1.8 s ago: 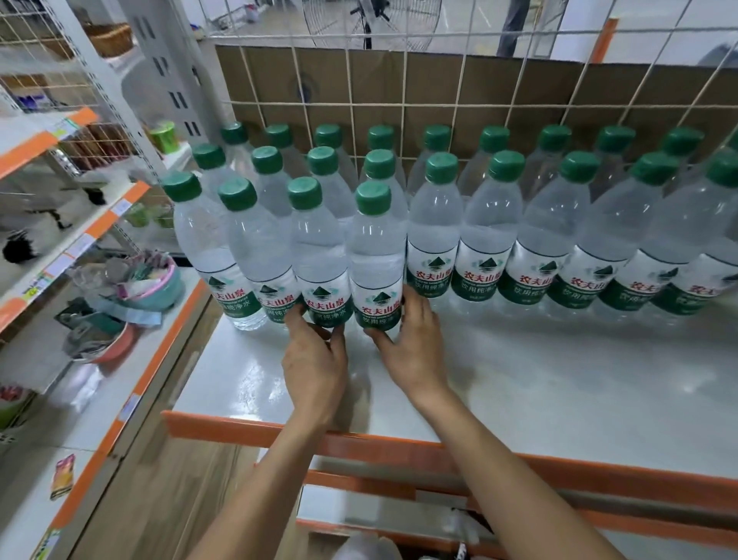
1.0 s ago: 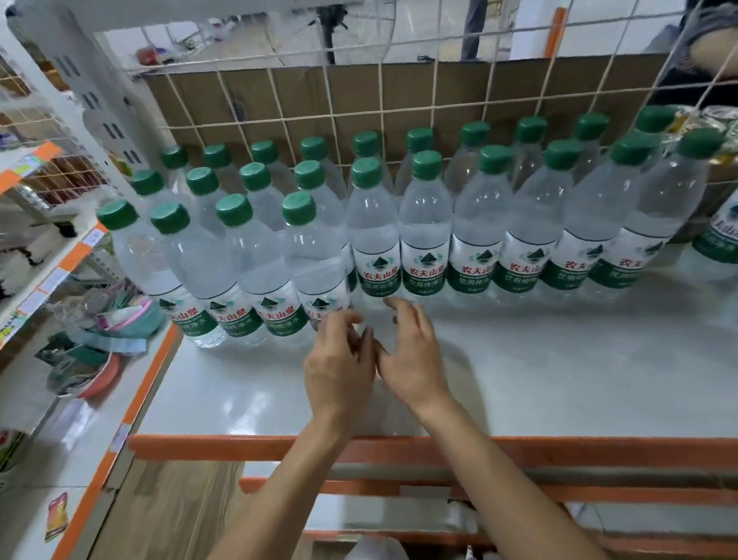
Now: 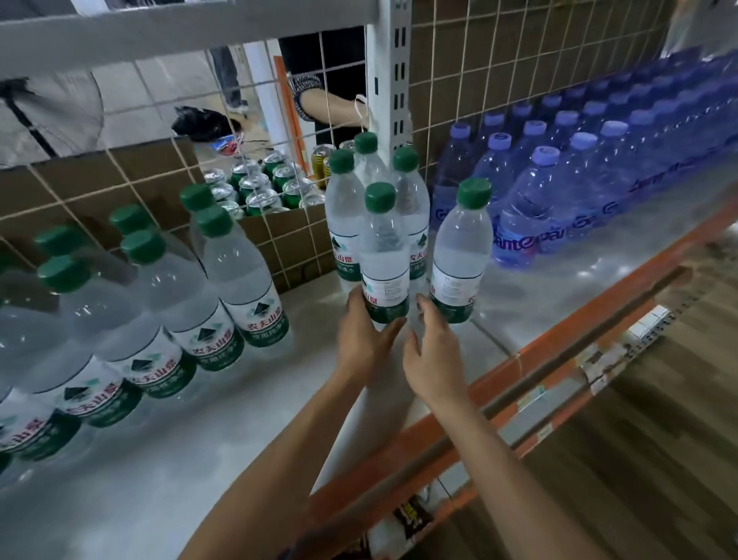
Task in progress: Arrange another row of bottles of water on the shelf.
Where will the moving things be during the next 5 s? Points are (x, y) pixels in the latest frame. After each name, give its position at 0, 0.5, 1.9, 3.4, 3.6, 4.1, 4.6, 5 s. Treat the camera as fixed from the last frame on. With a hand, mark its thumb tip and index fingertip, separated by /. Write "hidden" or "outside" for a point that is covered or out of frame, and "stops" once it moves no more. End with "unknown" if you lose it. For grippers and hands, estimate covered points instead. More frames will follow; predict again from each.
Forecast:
green-capped water bottle: (384, 256) (263, 332) outside hidden hidden hidden outside outside
green-capped water bottle: (461, 254) (461, 254) hidden (464, 250) (468, 247) (410, 266) (209, 372) (14, 455)
left hand: (401, 321)/(371, 289) (300, 396)/(270, 367) outside (446, 296)/(426, 265) (464, 304)/(442, 257) (420, 330)/(395, 285) (267, 429)/(222, 384) (89, 515)/(37, 492)
right hand: (404, 326)/(416, 289) (270, 389)/(297, 344) outside (469, 297)/(492, 282) (467, 304)/(483, 262) (410, 327)/(412, 280) (233, 438)/(246, 382) (82, 515)/(90, 443)

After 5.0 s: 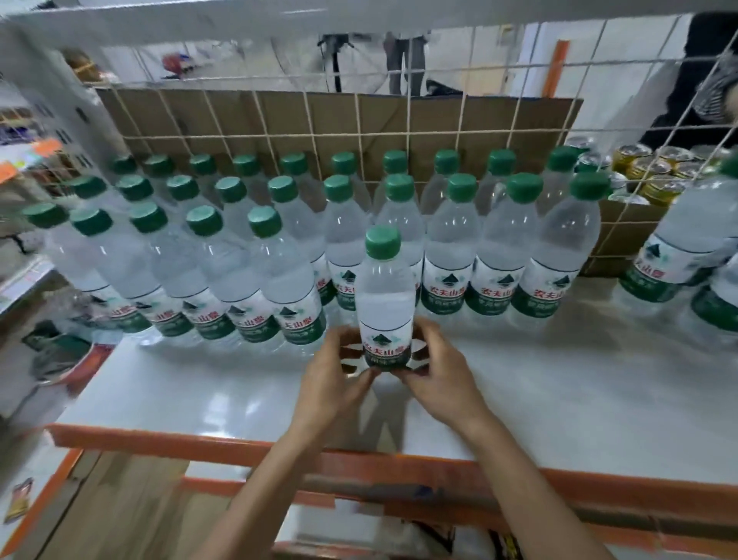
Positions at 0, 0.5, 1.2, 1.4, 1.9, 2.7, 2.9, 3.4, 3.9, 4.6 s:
green-capped water bottle: (384, 300) (342, 278) (343, 279) (340, 288) stops
green-capped water bottle: (680, 240) (680, 240) (680, 240) (680, 240) (680, 240) (640, 283) (581, 294) (434, 285) (395, 280) (398, 284)
left hand: (379, 366)/(362, 332) (337, 342)/(329, 326) (359, 352)/(352, 349) (406, 345)/(400, 342) (659, 317)/(630, 268) (658, 353)/(605, 309) (592, 366)/(548, 321) (446, 352)/(414, 330) (398, 347)/(376, 328) (516, 343)/(514, 338)
right hand: (382, 364)/(398, 319) (349, 343)/(361, 301) (368, 346)/(368, 293) (416, 339)/(411, 303) (678, 334)/(685, 306) (655, 374)/(647, 315) (583, 381)/(582, 322) (437, 361)/(446, 312) (404, 357)/(417, 315) (524, 347)/(527, 312)

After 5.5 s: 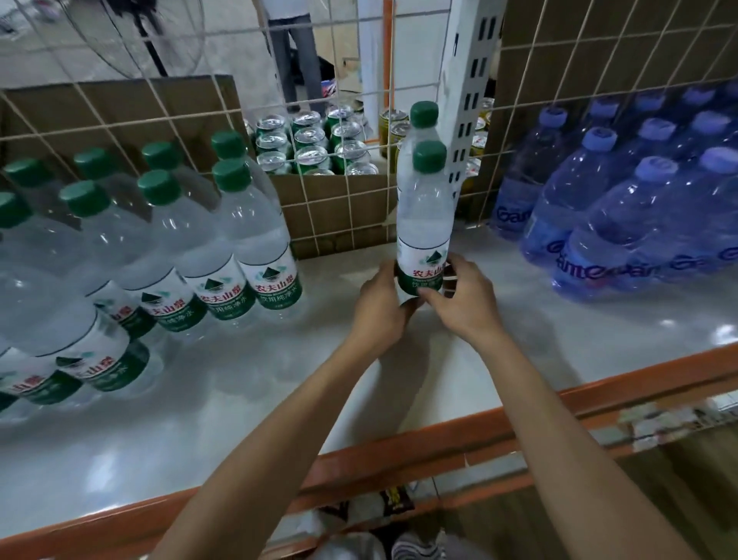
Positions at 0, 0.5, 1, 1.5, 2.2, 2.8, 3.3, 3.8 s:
green-capped water bottle: (424, 224) (271, 287) (144, 307) (130, 303) (124, 311) stops
green-capped water bottle: (415, 150) (415, 150) (415, 150) (415, 150) (415, 150) (422, 172) (378, 224) (252, 302)
left hand: (424, 295)/(401, 260) (289, 358)/(268, 322) (182, 377)/(160, 362) (174, 387)/(172, 383) (316, 319)/(322, 304) (428, 228)/(401, 196) (368, 304)/(361, 268) (276, 369)/(253, 341)
right hand: (417, 289)/(434, 254) (293, 355)/(296, 309) (184, 370)/(193, 320) (182, 369)/(189, 321) (329, 300)/(330, 275) (421, 224)/(429, 215) (368, 288)/(393, 252) (270, 370)/(283, 314)

